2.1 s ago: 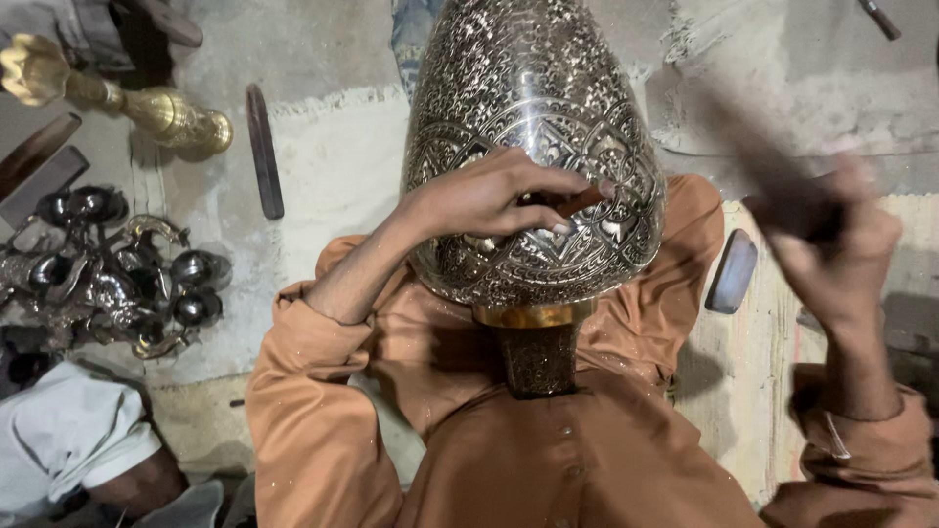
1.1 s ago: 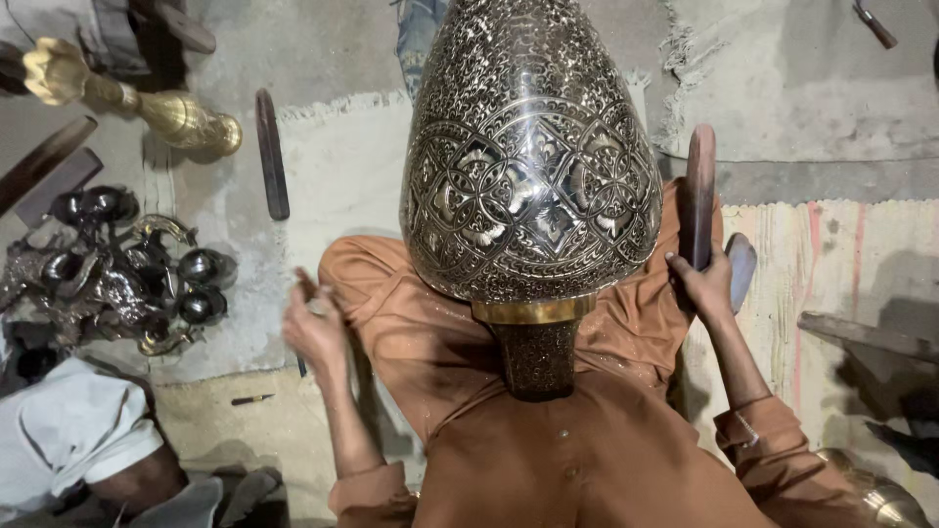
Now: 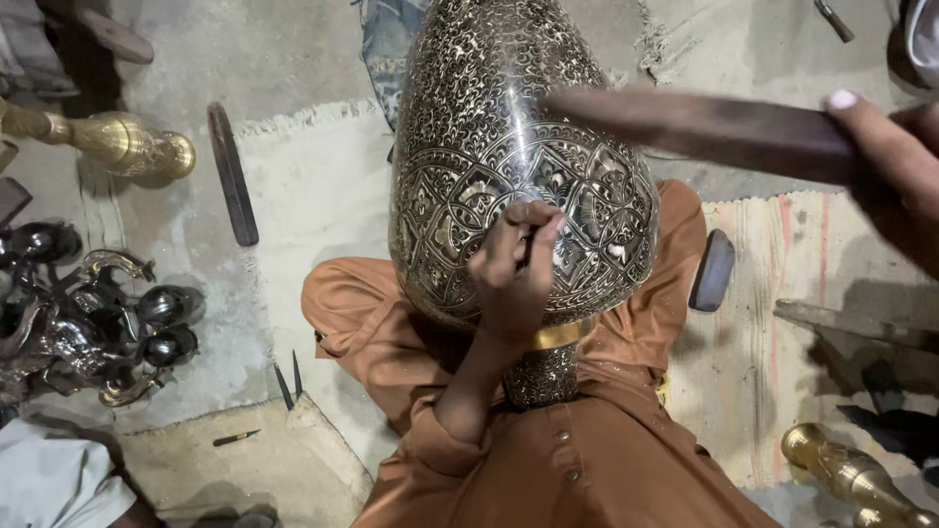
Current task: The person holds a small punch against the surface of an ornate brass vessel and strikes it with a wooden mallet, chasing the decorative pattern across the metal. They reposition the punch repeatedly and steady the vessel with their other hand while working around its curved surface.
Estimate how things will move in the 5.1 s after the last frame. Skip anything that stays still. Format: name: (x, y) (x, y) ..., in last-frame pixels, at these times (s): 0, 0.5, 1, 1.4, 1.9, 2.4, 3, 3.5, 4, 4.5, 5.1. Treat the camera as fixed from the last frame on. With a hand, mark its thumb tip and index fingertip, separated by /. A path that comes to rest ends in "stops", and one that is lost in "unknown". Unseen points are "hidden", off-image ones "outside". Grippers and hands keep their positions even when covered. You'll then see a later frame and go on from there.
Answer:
flat dark wooden mallet stick: (719, 132) (590, 116) (619, 154) (602, 157) (769, 42) (631, 142) (646, 138) (624, 150) (588, 145) (644, 131) (602, 161)
right hand: (824, 178)/(835, 124) (756, 129)/(744, 48) (754, 125)/(724, 53) (746, 119)/(708, 46) (763, 120)/(718, 48) (767, 156)/(679, 99) (756, 153)/(705, 81) (783, 134)/(724, 71) (745, 158)/(700, 70) (749, 169)/(673, 97) (759, 195)/(702, 140)

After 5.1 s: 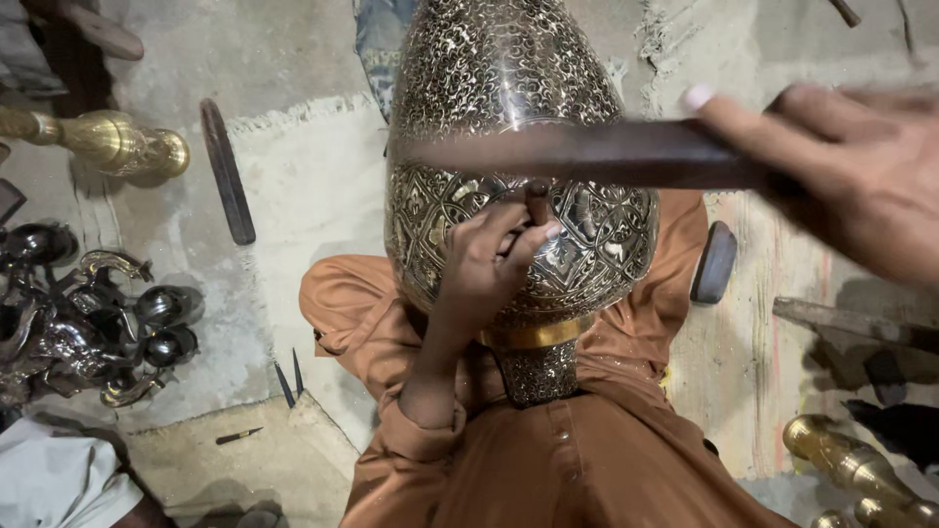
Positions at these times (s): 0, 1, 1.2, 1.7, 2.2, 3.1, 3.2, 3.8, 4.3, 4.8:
small chasing punch: (538, 204) (528, 208) (530, 209) (540, 207) (534, 217) (542, 221) (513, 213) (309, 298) (286, 296) (328, 225)
flat dark wooden mallet stick: (602, 154) (658, 79) (685, 91) (697, 131) (612, 140) (615, 182) (662, 155) (722, 256) (680, 225) (662, 300)
left hand: (549, 229)/(557, 216) (544, 232)/(550, 223) (544, 231)/(547, 210) (543, 235)/(544, 201) (551, 233)/(555, 220) (536, 241)/(546, 213) (512, 225)/(520, 206) (326, 287)/(308, 282) (301, 283)/(283, 278) (336, 206)/(324, 192)
right hand: (761, 188)/(703, 132) (705, 184)/(675, 99) (738, 188)/(705, 120) (742, 197)/(736, 92) (739, 162)/(732, 121) (762, 206)/(732, 126) (779, 207)/(780, 114) (694, 259)/(689, 271) (653, 241)/(660, 244) (638, 283)/(663, 262)

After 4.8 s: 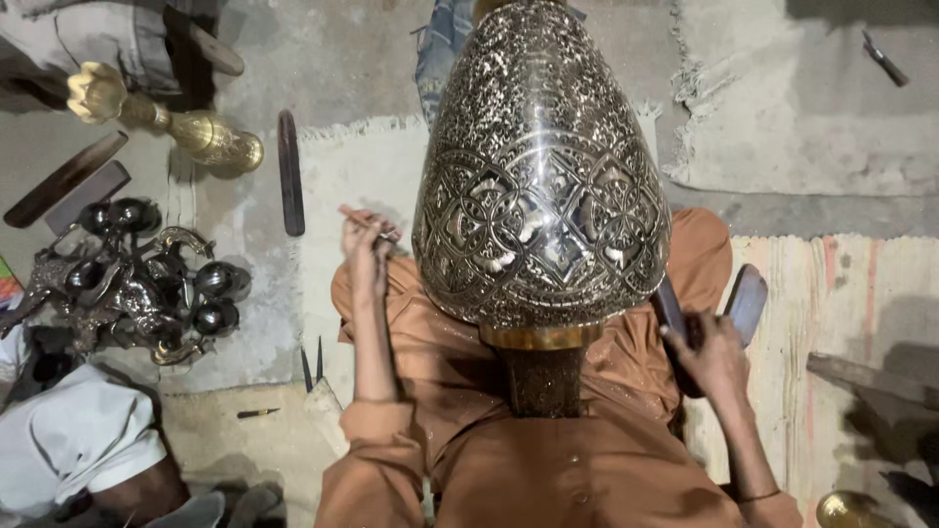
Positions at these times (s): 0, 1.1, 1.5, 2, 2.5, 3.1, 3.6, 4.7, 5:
large engraved brass vase: (540, 191) (540, 192) (547, 186) (551, 192) (545, 183) (540, 168) (535, 184) (526, 198) (524, 196)
flat dark wooden mallet stick: (675, 330) (654, 338) (654, 338) (654, 338) (654, 338) (654, 338) (654, 338) (654, 338) (589, 362)
left hand: (378, 210)/(370, 197) (444, 185)/(475, 186) (436, 170)/(477, 178) (424, 172)/(449, 190) (419, 164)/(468, 166) (447, 139)/(480, 132) (434, 160)/(459, 163) (380, 197)/(401, 195) (373, 186)/(388, 194)
right hand: (661, 321)/(690, 304) (648, 153)/(605, 182) (651, 146)/(607, 177) (684, 94)/(634, 128) (684, 115)/(609, 126) (649, 98)/(612, 92) (646, 139)/(624, 124) (657, 249)/(658, 246) (581, 364)/(607, 326)

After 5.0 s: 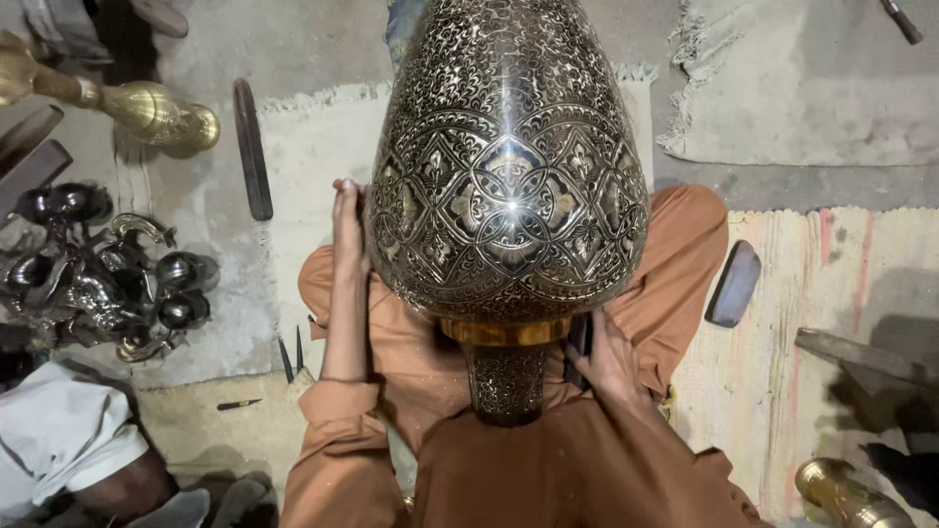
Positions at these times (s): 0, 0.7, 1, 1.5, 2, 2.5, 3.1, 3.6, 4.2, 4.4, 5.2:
small chasing punch: hidden (337, 192) (318, 181) (516, 233) (560, 222) (550, 226) hidden hidden (559, 231) hidden hidden
flat dark wooden mallet stick: (578, 349) (696, 286) (890, 224) (855, 191) (722, 208) (800, 118) (648, 210) (633, 208) (713, 179) (637, 193) (606, 189)
left hand: (346, 164)/(363, 171) (307, 163)/(329, 165) (326, 165)/(324, 162) (529, 245)/(524, 222) (571, 232)/(566, 197) (561, 235)/(567, 226) (558, 244)/(554, 241) (566, 251)/(558, 240) (557, 249)/(559, 238) (566, 244)/(565, 237) (565, 246)/(571, 233)
right hand: (569, 341)/(596, 303) (717, 332)/(715, 273) (848, 324)/(916, 281) (756, 316)/(779, 262) (818, 309)/(825, 215) (872, 223)/(856, 145) (803, 247)/(847, 182) (808, 246)/(842, 182) (802, 255)/(819, 203) (803, 249)/(819, 199) (809, 238)/(805, 203)

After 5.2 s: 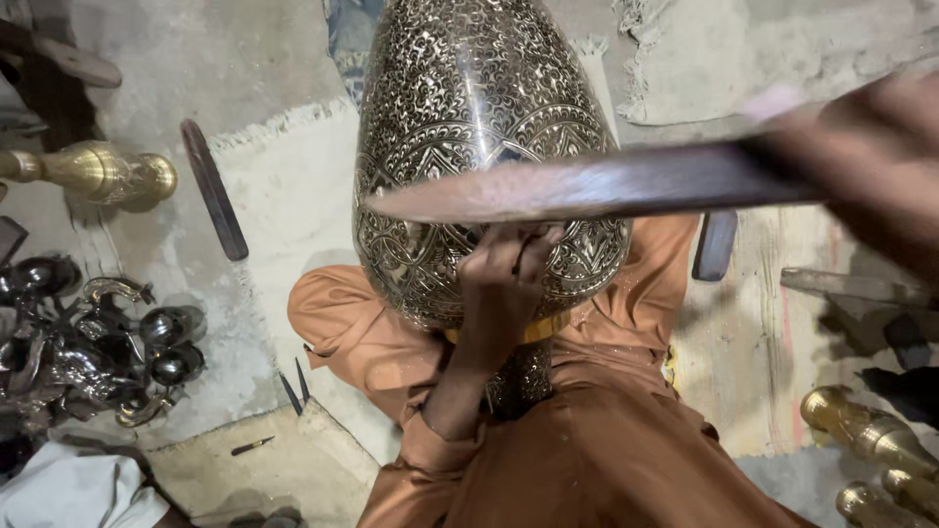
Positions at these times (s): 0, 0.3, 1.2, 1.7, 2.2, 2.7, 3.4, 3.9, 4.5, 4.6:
small chasing punch: hidden hidden (538, 216) (537, 220) (527, 210) (521, 203) (523, 220) hidden hidden hidden
flat dark wooden mallet stick: (587, 185) (587, 206) (657, 101) (596, 170) (646, 157) (772, 62) (596, 175) (581, 186) (601, 179) (551, 173)
left hand: (550, 235)/(554, 221) (552, 239)/(558, 223) (545, 230)/(540, 206) (542, 237)/(547, 230) (538, 222)/(524, 185) (534, 216)/(530, 198) (533, 221)/(532, 214) (530, 222)/(531, 220) (535, 224)/(528, 218) (529, 225)/(524, 215)
right hand: (782, 185)/(773, 152) (793, 186)/(777, 159) (768, 187)/(771, 82) (733, 190)/(704, 101) (762, 195)/(732, 117) (781, 158)/(753, 94) (776, 152)/(724, 114) (752, 172)/(702, 95) (784, 141)/(686, 119) (741, 163)/(687, 84)

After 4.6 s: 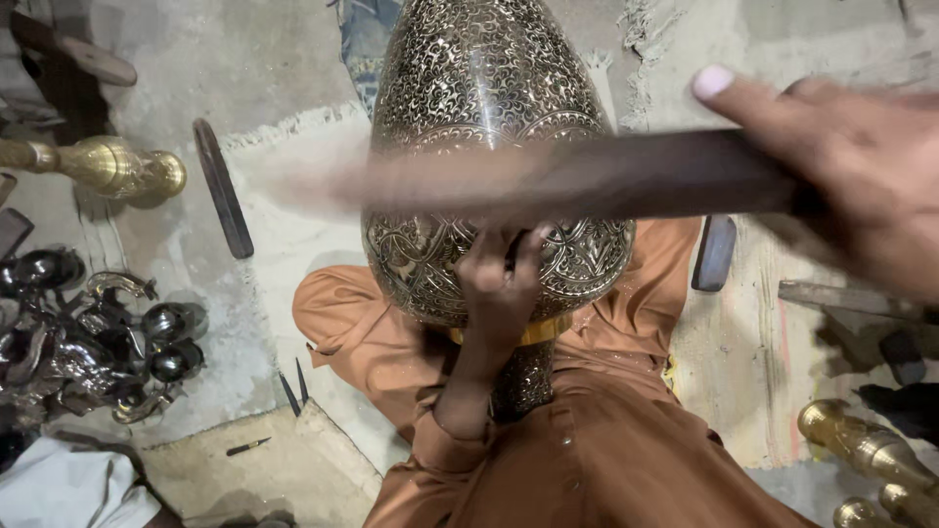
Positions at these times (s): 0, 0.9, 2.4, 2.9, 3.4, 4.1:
flat dark wooden mallet stick: (558, 177) (548, 184) (558, 101) (539, 150) (645, 48) (534, 163)
left hand: (533, 230)/(528, 220) (532, 232)/(537, 219) (516, 215)/(515, 193) (523, 213)/(515, 195) (521, 217)/(515, 200) (521, 218)/(515, 207)
right hand: (743, 173)/(693, 94) (725, 145)/(615, 126) (753, 110)/(679, 72) (700, 114)/(626, 83) (728, 152)/(673, 94) (694, 140)/(635, 102)

